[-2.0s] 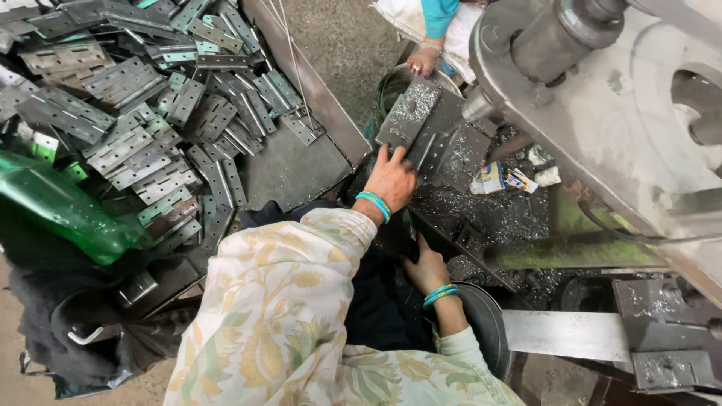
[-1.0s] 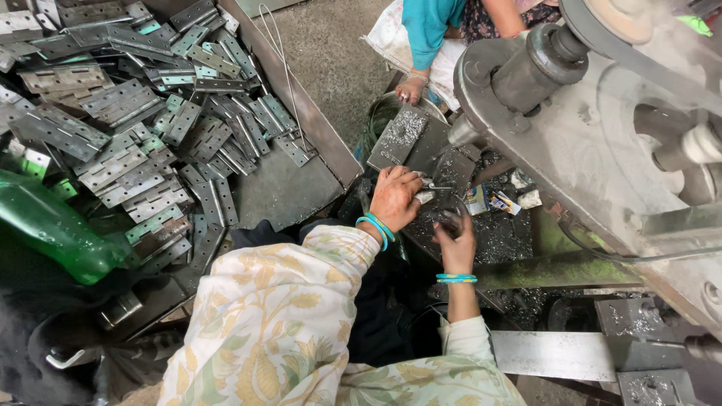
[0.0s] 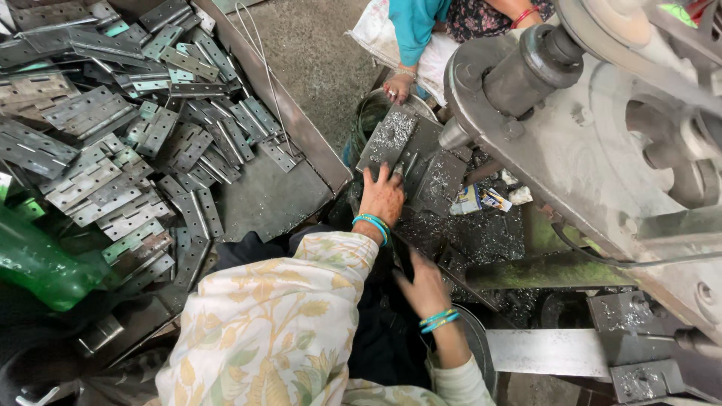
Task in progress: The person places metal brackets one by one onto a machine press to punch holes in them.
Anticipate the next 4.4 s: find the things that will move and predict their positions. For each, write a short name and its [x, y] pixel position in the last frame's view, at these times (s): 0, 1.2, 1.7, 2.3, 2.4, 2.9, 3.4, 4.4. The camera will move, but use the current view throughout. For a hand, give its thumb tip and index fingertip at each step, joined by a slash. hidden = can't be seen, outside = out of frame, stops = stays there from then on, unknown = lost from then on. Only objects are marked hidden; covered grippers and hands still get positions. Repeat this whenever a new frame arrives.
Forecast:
steel hinge bracket: [410, 168] [415, 149] [419, 145] [419, 143] [421, 145] [423, 142] [334, 133] hidden
steel hinge bracket: [281, 153] [281, 153] [281, 153] [281, 153] [281, 153] [281, 153] [281, 153] [277, 184]
left hand: [398, 197]/[397, 189] [402, 173]/[402, 165] [406, 182]/[404, 172] [410, 177]/[408, 166] [410, 177]/[407, 169] [409, 174]/[407, 167] [340, 147]/[333, 126] [286, 190]/[283, 188]
right hand: [396, 272]/[413, 242] [388, 282]/[402, 255] [381, 289]/[397, 259] [380, 291]/[395, 262] [384, 287]/[400, 259] [390, 294]/[396, 268] [386, 278]/[398, 249] [385, 276]/[399, 248]

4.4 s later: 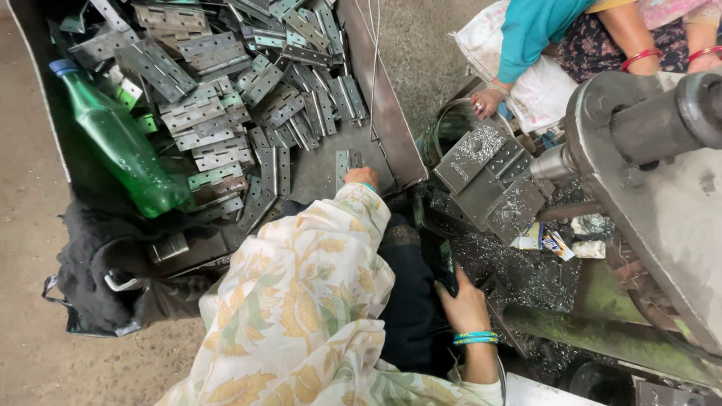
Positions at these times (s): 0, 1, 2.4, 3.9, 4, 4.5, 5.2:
steel hinge bracket: [349, 168] hidden [409, 166] [495, 185] [492, 191] stops
left hand: [354, 176]/[351, 173] [338, 180]/[335, 172] [408, 173]/[416, 167] [462, 212]/[465, 201] [463, 216]/[466, 207] [467, 209]/[473, 199] [478, 211]/[478, 199]
right hand: [437, 283]/[455, 261] [428, 297]/[451, 273] [425, 302]/[452, 279] [409, 317]/[441, 290] [418, 310]/[448, 285] [405, 320]/[435, 299] [415, 315]/[444, 288]

